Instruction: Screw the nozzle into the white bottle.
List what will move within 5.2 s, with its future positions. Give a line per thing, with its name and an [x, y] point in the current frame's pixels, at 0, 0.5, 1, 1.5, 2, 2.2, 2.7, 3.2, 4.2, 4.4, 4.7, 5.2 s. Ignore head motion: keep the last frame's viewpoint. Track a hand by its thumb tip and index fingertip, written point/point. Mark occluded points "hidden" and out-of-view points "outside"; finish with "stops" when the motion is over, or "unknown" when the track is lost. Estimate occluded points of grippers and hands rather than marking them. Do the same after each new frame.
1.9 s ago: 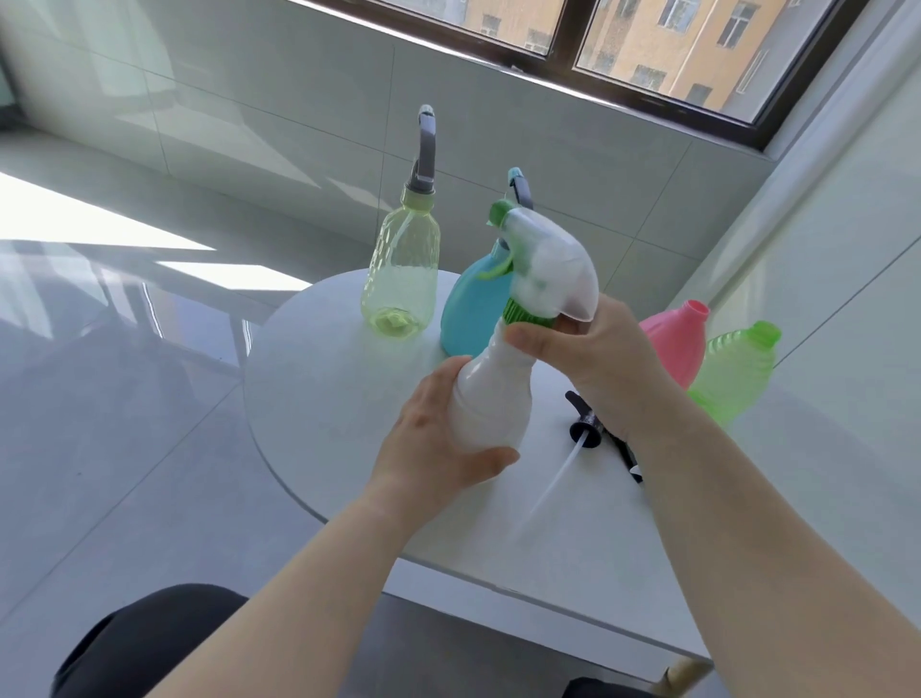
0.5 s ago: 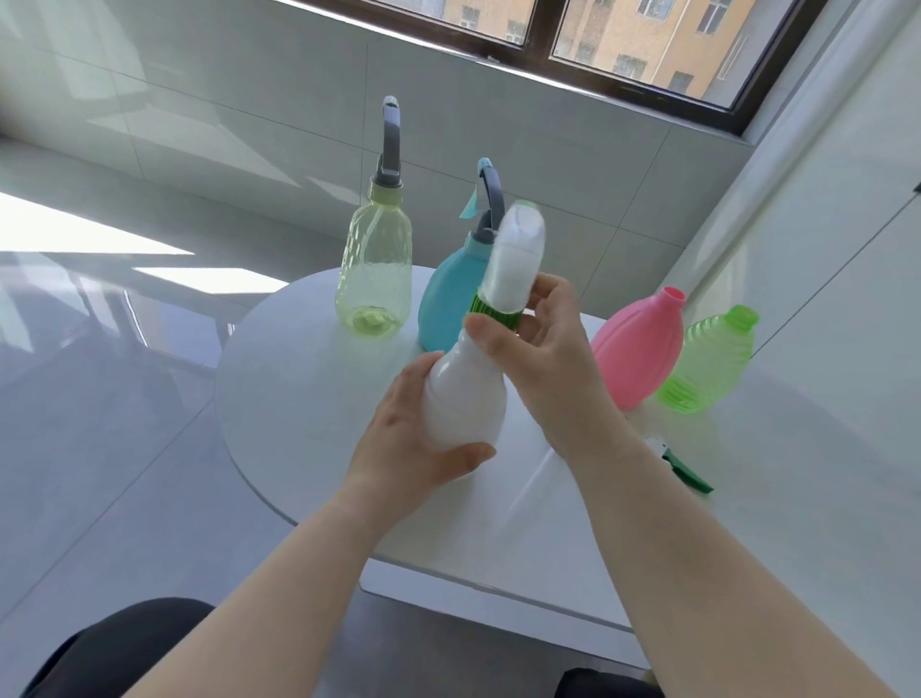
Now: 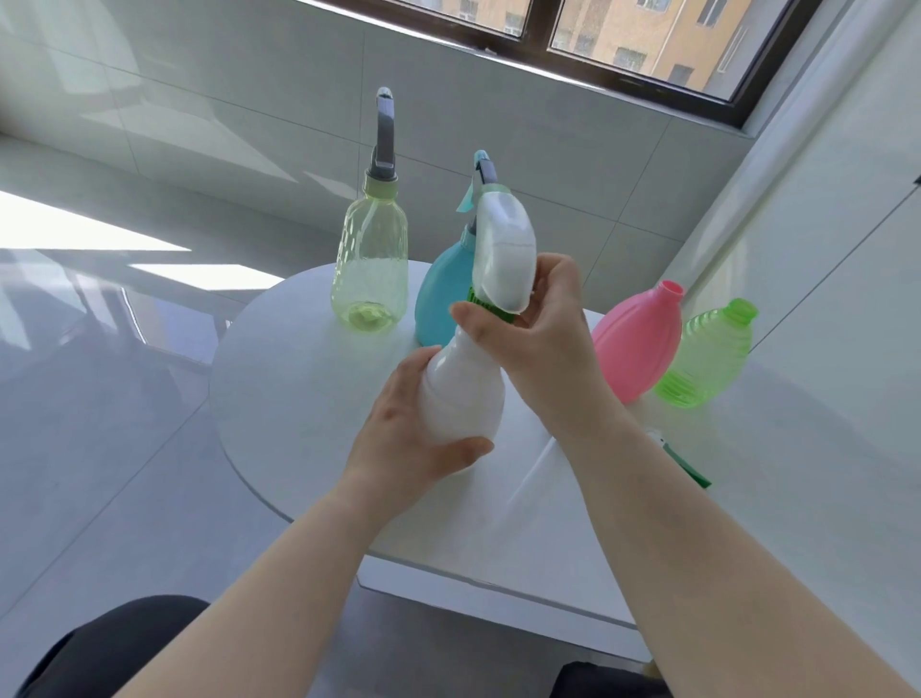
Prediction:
white plastic bottle: [462, 389] [465, 388] [466, 387] [467, 387] [469, 386] [470, 387] [477, 380] [495, 384] [558, 316] [539, 316] stops
white spray nozzle with ribbed green collar: [504, 252] [512, 257] [510, 255] [512, 256] [514, 257] [519, 257] [566, 246] [587, 233] [627, 186] [595, 199] [588, 202] [594, 207]
left hand: [488, 439]/[445, 350] [488, 438]/[448, 349] [488, 438]/[448, 347] [489, 438]/[451, 346] [492, 437]/[451, 346] [492, 441]/[460, 354] [495, 448]/[453, 362] [502, 461]/[472, 377] [473, 437]/[463, 390] stops
right hand: [443, 311]/[500, 274] [450, 308]/[505, 281] [457, 307]/[500, 279] [447, 310]/[496, 284] [456, 321]/[484, 286] [445, 319]/[444, 293] [488, 286]/[486, 297] [504, 286]/[502, 291] [565, 231]/[588, 219] [543, 239]/[565, 227] [537, 243]/[560, 236] [533, 257]/[557, 246]

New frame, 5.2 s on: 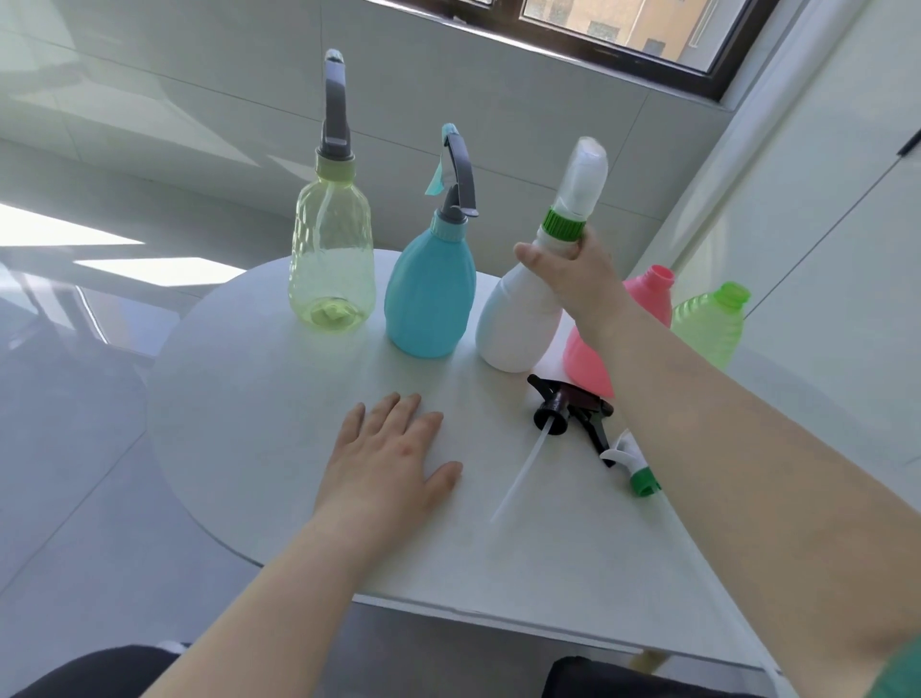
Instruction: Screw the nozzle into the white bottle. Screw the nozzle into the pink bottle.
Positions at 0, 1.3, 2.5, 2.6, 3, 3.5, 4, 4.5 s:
pink plastic bottle: [599, 353] [599, 353] [599, 353] [614, 326] [626, 332] [585, 403] [525, 445] [505, 438]
black spray nozzle: [568, 403] [587, 389] [920, 425] outside outside outside outside [629, 236]
left hand: [458, 443]/[441, 388] [455, 444]/[441, 389] [668, 345]/[586, 282] [667, 348]/[590, 274] [669, 360]/[623, 289] [632, 456]/[628, 354] [576, 507]/[539, 383] [530, 495]/[491, 365]
right hand: [512, 244]/[538, 230] [576, 394]/[574, 416] [866, 430]/[880, 425] [868, 433]/[883, 427] [892, 430]/[908, 416] [899, 422]/[918, 404] [868, 319]/[892, 300] [584, 326]/[584, 295]

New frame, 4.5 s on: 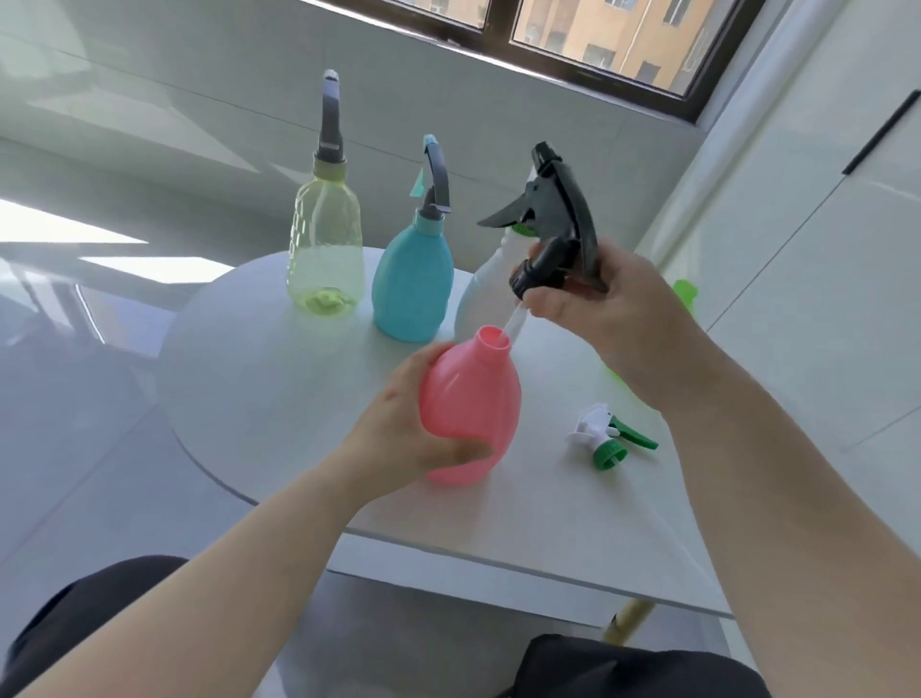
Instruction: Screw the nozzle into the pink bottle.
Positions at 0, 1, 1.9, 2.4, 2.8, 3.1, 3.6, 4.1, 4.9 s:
pink plastic bottle: [471, 406] [466, 407] [491, 391] [507, 396] [501, 400] [498, 390] [489, 389] stops
black spray nozzle: [554, 223] [504, 293] [541, 278] [551, 283] [543, 287] [542, 289] [553, 292] [552, 300] [511, 296]
left hand: [486, 446]/[457, 339] [475, 452]/[452, 337] [480, 443]/[477, 348] [514, 448]/[475, 345] [512, 448]/[501, 349] [528, 440]/[478, 344] [524, 437]/[478, 340] [500, 437]/[484, 343] [489, 439]/[477, 338]
right hand: [523, 296]/[523, 271] [458, 345]/[496, 317] [499, 340]/[510, 310] [509, 349]/[515, 316] [510, 352]/[510, 320] [499, 342]/[506, 308] [504, 340]/[502, 320] [511, 347]/[502, 313] [488, 343]/[492, 309]

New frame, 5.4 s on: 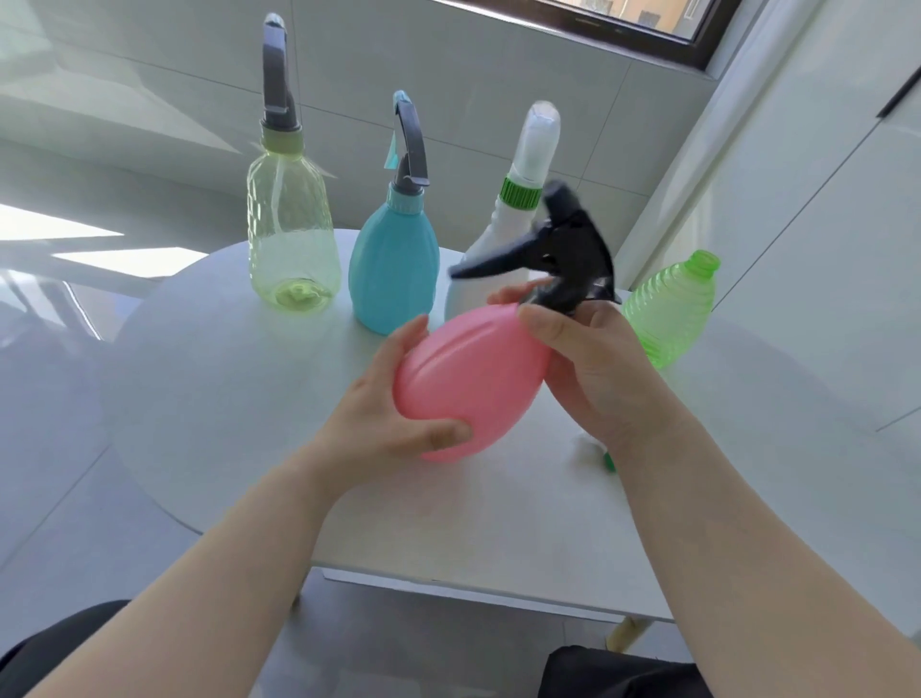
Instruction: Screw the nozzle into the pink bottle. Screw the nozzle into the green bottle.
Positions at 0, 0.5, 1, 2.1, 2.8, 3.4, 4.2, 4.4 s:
pink plastic bottle: [472, 380] [477, 362] [484, 386] [505, 380] [568, 321] [575, 305] stops
black spray nozzle: [564, 252] [628, 244] [597, 247] [533, 228] [628, 203] [620, 204] stops
white spray nozzle with dark green trigger: [607, 459] [607, 459] [607, 459] [607, 459] [607, 459] [607, 459] [702, 412] [883, 371]
left hand: [469, 440]/[436, 314] [440, 400]/[453, 347] [466, 468]/[448, 323] [480, 461]/[440, 329] [470, 432]/[455, 372] [467, 431]/[454, 373] [463, 424]/[448, 372] [461, 427]/[450, 379]
right hand: [501, 323]/[509, 300] [542, 266]/[536, 285] [518, 292]/[526, 307] [496, 283]/[508, 275] [590, 219]/[610, 223] [592, 264]/[650, 247] [625, 396]/[636, 409] [760, 372]/[752, 373]

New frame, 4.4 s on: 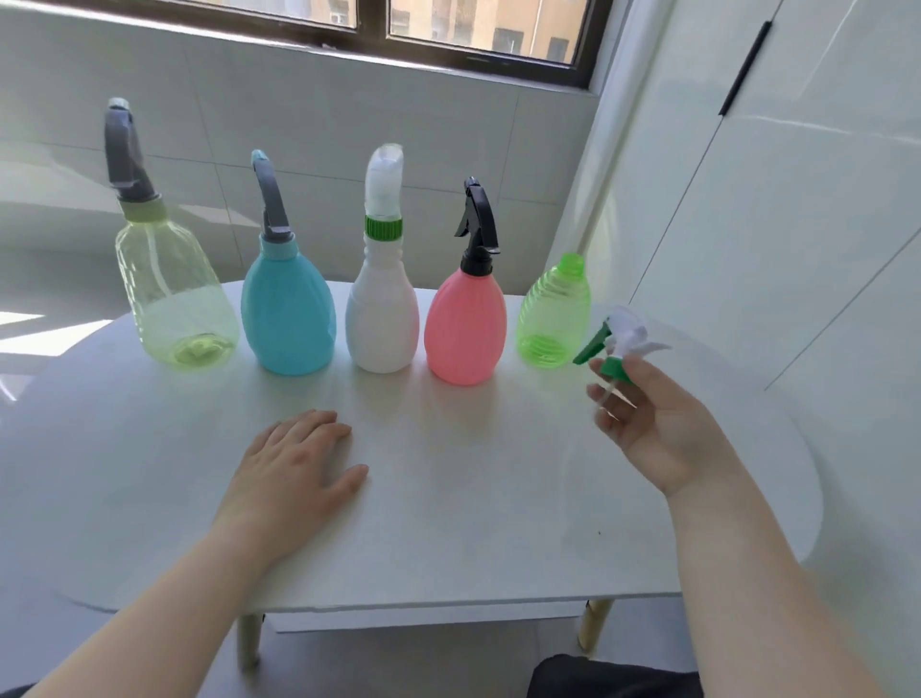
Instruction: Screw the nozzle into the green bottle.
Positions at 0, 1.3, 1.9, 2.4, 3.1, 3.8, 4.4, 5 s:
ribbed bright green bottle: [554, 314] [573, 312] [489, 394] [384, 418] [397, 423] [357, 424] stops
white spray nozzle with dark green trigger: [622, 343] [768, 362] [722, 345] [614, 320] [461, 315] [391, 313] [378, 317] [381, 324]
left hand: [365, 452]/[354, 407] [598, 326]/[548, 266] [505, 428]/[491, 316] [407, 456]/[389, 357] [427, 472]/[400, 375] [406, 472]/[354, 385] [410, 467]/[355, 385] [397, 465]/[357, 373]
right hand: [617, 354]/[608, 356] [744, 370]/[737, 364] [700, 341]/[708, 336] [606, 321]/[598, 310] [458, 361]/[436, 339] [349, 360]/[355, 330] [329, 391]/[367, 356] [362, 372]/[352, 322]

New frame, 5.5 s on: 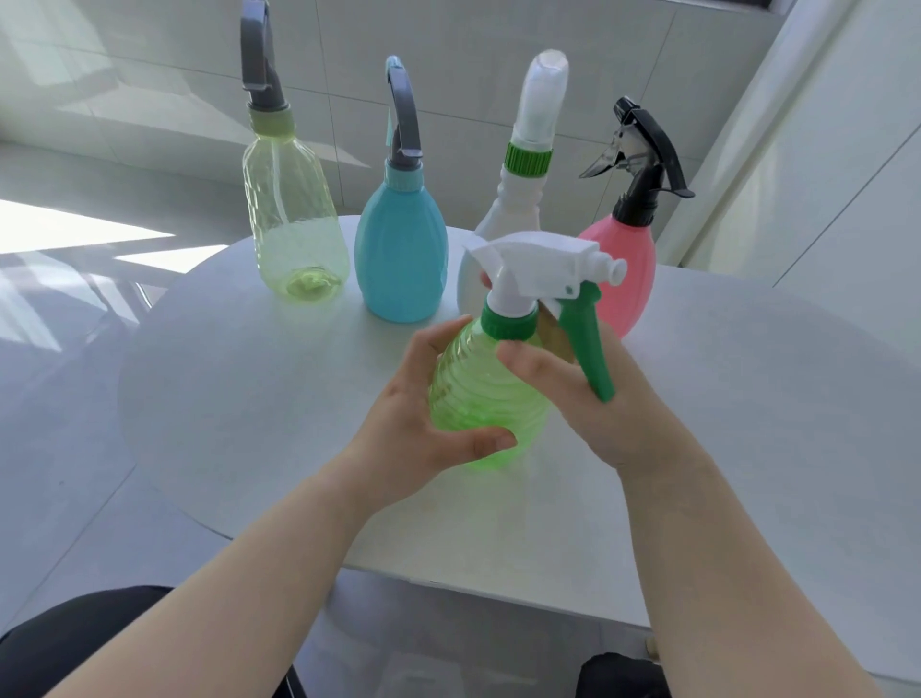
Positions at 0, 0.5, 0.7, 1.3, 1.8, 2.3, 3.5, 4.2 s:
ribbed bright green bottle: [486, 391] [491, 388] [490, 387] [485, 389] [510, 364] [531, 386] [537, 383] [728, 306]
white spray nozzle with dark green trigger: [541, 273] [547, 270] [548, 268] [554, 271] [664, 245] [712, 287] [698, 248] [847, 180]
left hand: [514, 442]/[486, 326] [516, 447]/[486, 328] [518, 449]/[488, 329] [510, 439]/[490, 329] [484, 451]/[453, 316] [537, 501]/[501, 370] [478, 408]/[492, 352] [453, 404]/[438, 358]
right hand: [490, 344]/[472, 308] [509, 332]/[488, 274] [519, 318]/[499, 277] [477, 328]/[495, 286] [573, 274]/[574, 272] [604, 294]/[586, 305] [602, 344]/[596, 296] [756, 231]/[817, 220]

